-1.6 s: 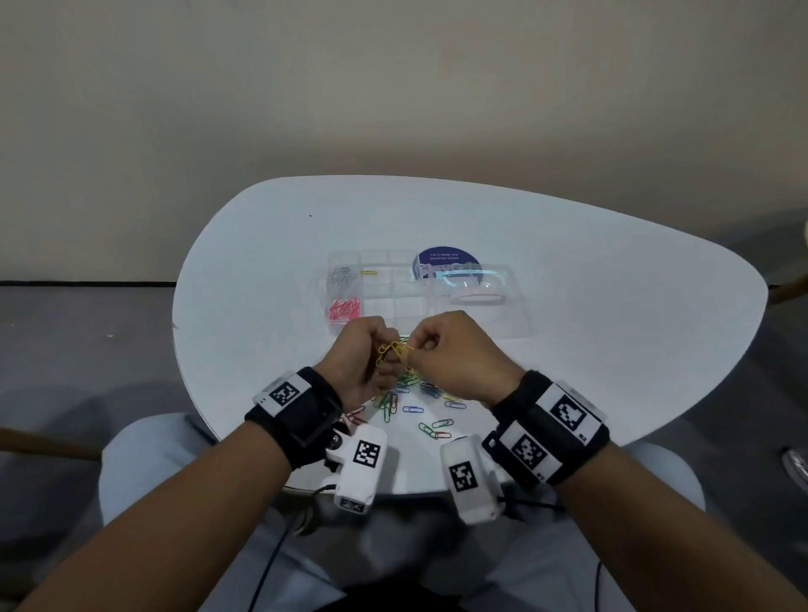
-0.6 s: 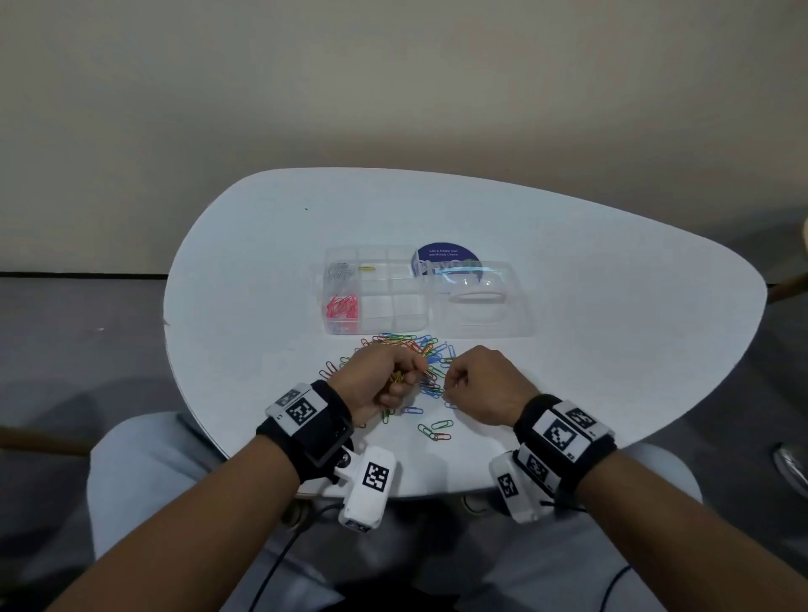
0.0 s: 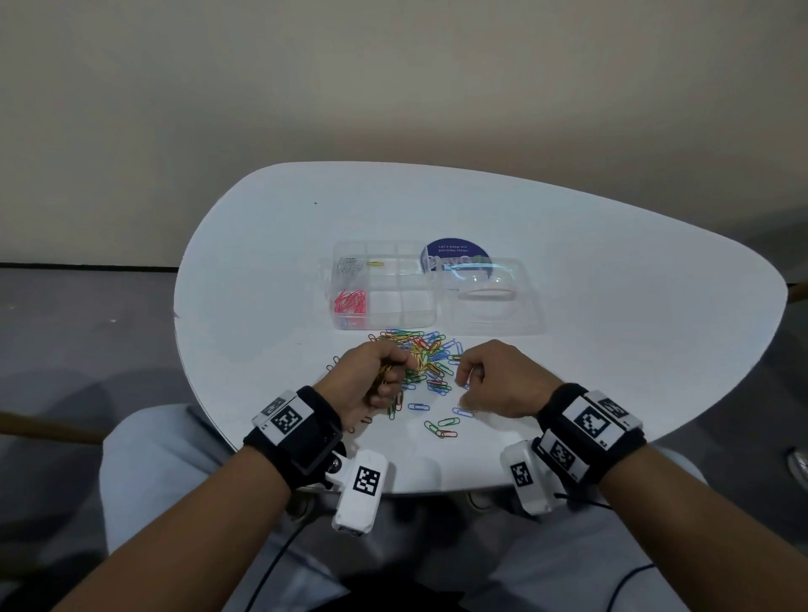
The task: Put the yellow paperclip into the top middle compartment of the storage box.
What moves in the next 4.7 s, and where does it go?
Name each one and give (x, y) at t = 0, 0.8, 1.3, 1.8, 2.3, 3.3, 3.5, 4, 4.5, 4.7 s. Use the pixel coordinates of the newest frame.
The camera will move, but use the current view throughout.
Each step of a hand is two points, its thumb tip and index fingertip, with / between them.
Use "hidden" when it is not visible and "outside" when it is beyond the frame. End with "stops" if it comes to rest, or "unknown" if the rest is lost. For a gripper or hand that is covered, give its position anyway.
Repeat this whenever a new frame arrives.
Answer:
bunch of yellow paperclips: hidden hidden (375, 378) hidden hidden (357, 352) (372, 370) (369, 372) stops
left hand: (400, 357)/(409, 367) (344, 328)/(331, 337) (392, 342)/(402, 352) (339, 409)/(330, 411) (339, 421)/(339, 416) (364, 341)/(367, 340) (382, 348)/(396, 344) (344, 330)/(327, 354) (363, 332)/(372, 349) (377, 334)/(388, 350)
right hand: (465, 400)/(460, 388) (475, 397)/(475, 407) (376, 353)/(377, 350) (345, 417)/(341, 411) (347, 400)/(330, 404) (381, 334)/(378, 330) (368, 341)/(368, 343) (392, 363)/(382, 369) (395, 339)/(395, 345) (371, 340)/(372, 344)

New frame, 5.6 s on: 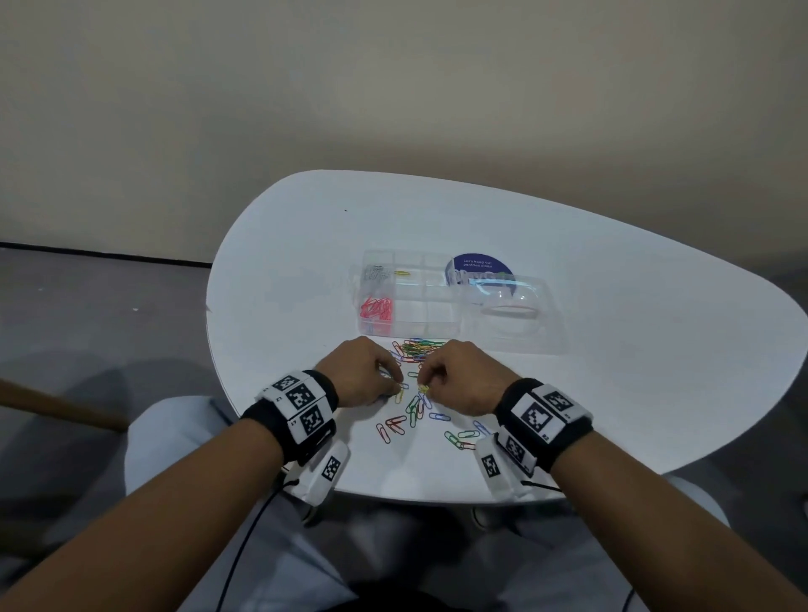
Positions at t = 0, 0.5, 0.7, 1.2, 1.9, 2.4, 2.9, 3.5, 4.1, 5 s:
left hand: (401, 384)/(402, 381) (391, 392)/(408, 386) (395, 381)/(402, 386) (399, 358)/(391, 374) (413, 333)/(418, 339) (401, 337)/(393, 341) (407, 326)/(410, 341) (413, 313)/(391, 331) (436, 326)/(440, 334) (437, 353)/(437, 370)
right hand: (438, 381)/(419, 388) (436, 387)/(415, 388) (434, 388)/(427, 394) (435, 395)/(434, 395) (413, 333)/(404, 332) (447, 344)/(444, 347) (451, 373)/(450, 373) (442, 349)/(443, 354) (458, 346)/(456, 347) (443, 358)/(442, 361)

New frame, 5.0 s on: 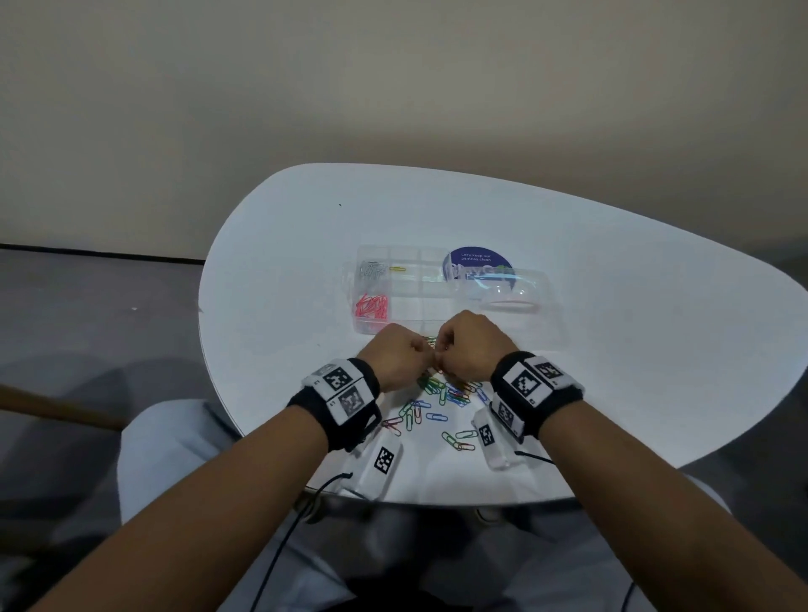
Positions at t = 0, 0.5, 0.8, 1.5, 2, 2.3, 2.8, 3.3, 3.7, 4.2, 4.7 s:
bunch of yellow paperclips: hidden hidden hidden hidden (397, 337) (394, 334) (391, 329) (413, 321) (401, 254) (408, 274) (408, 274)
yellow paperclip: hidden (464, 371) (461, 376) (469, 353) hidden hidden hidden hidden hidden hidden hidden
left hand: (434, 353)/(434, 371) (434, 390)/(439, 374) (431, 394)/(438, 385) (430, 344)/(427, 355) (405, 329)/(400, 333) (417, 328)/(411, 333) (404, 295)/(388, 310) (418, 293)/(425, 295) (394, 208)/(400, 218) (396, 204)/(417, 214) (454, 367)/(458, 368)
right hand: (440, 358)/(439, 361) (474, 369)/(462, 368) (479, 379)/(461, 384) (466, 362)/(461, 356) (451, 348)/(458, 353) (404, 334)/(408, 342) (404, 345)/(421, 370) (472, 258)/(471, 296) (501, 320)/(504, 341) (514, 340)/(514, 358) (477, 379)/(469, 387)

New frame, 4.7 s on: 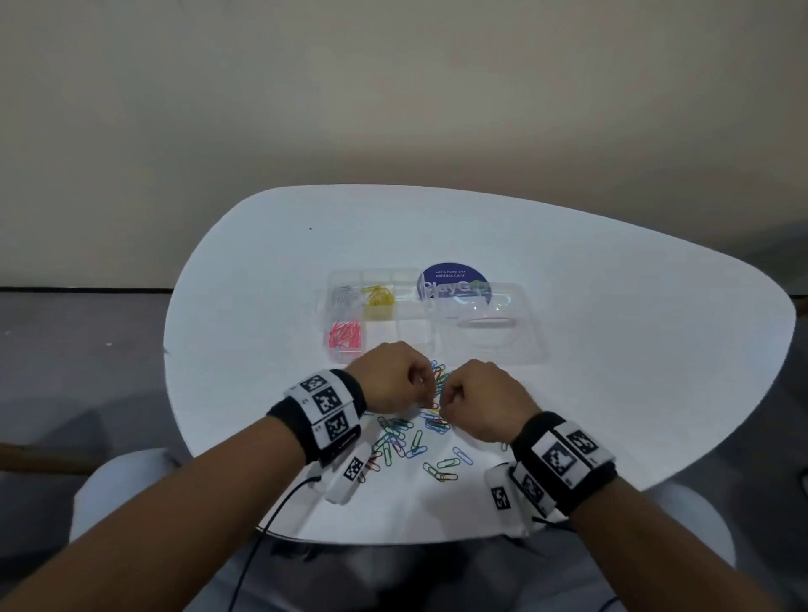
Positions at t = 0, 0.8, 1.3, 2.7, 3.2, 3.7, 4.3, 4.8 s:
yellow paperclip: hidden (474, 360) (451, 345) hidden hidden hidden (408, 323) (389, 277)
left hand: (427, 396)/(431, 397) (437, 413)/(436, 408) (380, 296)/(377, 297) (400, 387)/(401, 374) (400, 384)/(402, 375) (393, 374)/(398, 376) (375, 327)/(379, 322) (321, 273)/(329, 277)
right hand: (451, 407)/(443, 415) (480, 368)/(482, 372) (456, 354)/(456, 351) (441, 377)/(433, 367) (443, 370)/(445, 375) (421, 372)/(422, 375) (414, 324)/(413, 326) (392, 278)/(401, 283)

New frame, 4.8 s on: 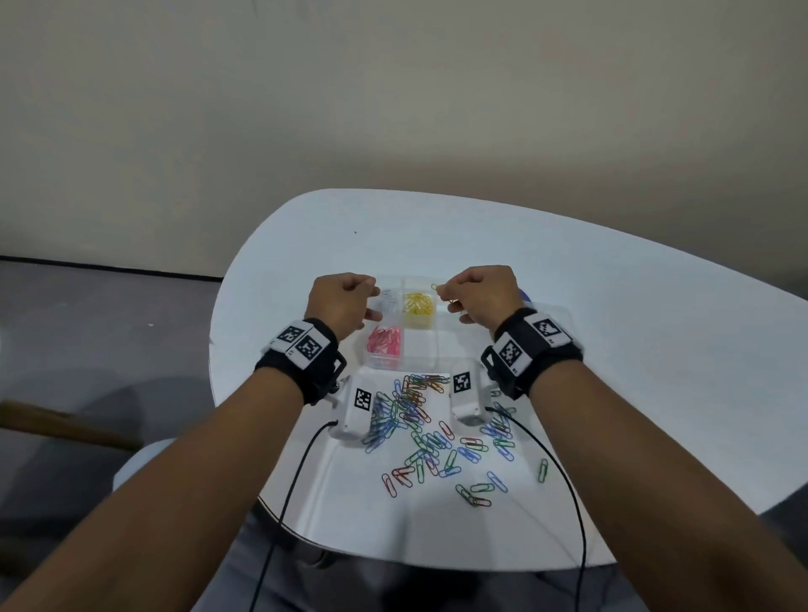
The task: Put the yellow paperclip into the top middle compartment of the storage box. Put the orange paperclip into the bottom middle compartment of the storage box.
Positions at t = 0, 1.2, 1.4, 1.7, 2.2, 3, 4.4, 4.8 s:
left hand: (370, 280)/(377, 283) (402, 300)/(420, 323) (383, 319)/(392, 332) (374, 333)/(387, 340) (379, 320)/(390, 328) (416, 353)/(419, 357) (435, 334)/(436, 349) (369, 330)/(372, 343)
right hand: (440, 290)/(448, 295) (438, 283)/(441, 299) (453, 303)/(466, 296) (460, 307)/(463, 302) (439, 293)/(457, 289) (453, 371)/(456, 377) (454, 346)/(453, 345) (451, 352)/(447, 345)

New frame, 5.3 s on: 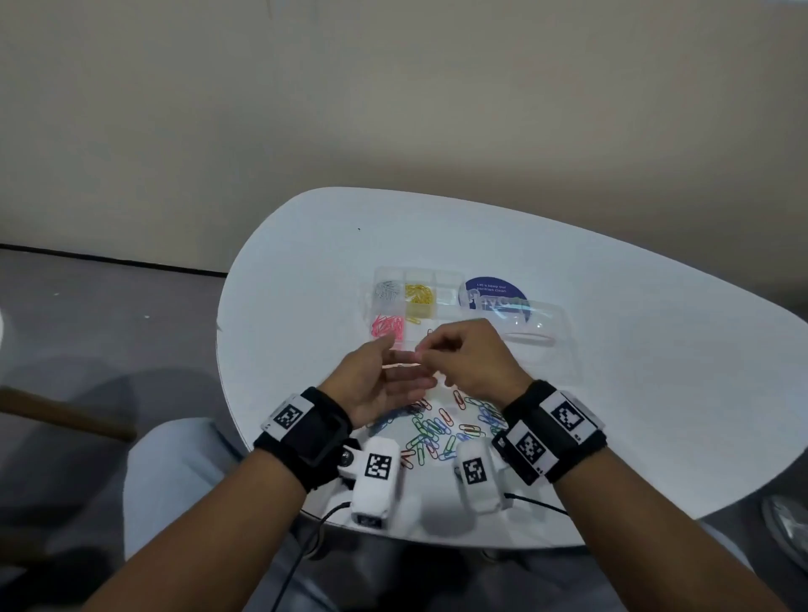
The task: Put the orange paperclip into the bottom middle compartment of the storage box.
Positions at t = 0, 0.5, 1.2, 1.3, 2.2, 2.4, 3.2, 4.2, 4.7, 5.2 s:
blue paperclip: hidden hidden hidden hidden hidden hidden hidden (457, 259) (442, 306) (442, 306)
left hand: (396, 336)/(420, 360) (401, 348)/(405, 371) (373, 344)/(380, 362) (380, 351)/(387, 369) (393, 353)/(406, 373) (386, 347)/(390, 365) (363, 340)/(367, 357) (358, 336)/(358, 353) (361, 351)/(380, 353) (370, 377)/(369, 384)
right hand: (422, 353)/(419, 354) (415, 316)/(411, 300) (430, 292)/(423, 299) (415, 342)/(412, 346) (425, 355)/(426, 365) (397, 317)/(398, 327) (377, 321)/(391, 321) (459, 248)/(460, 254) (463, 303)/(463, 309) (435, 366)/(431, 369)

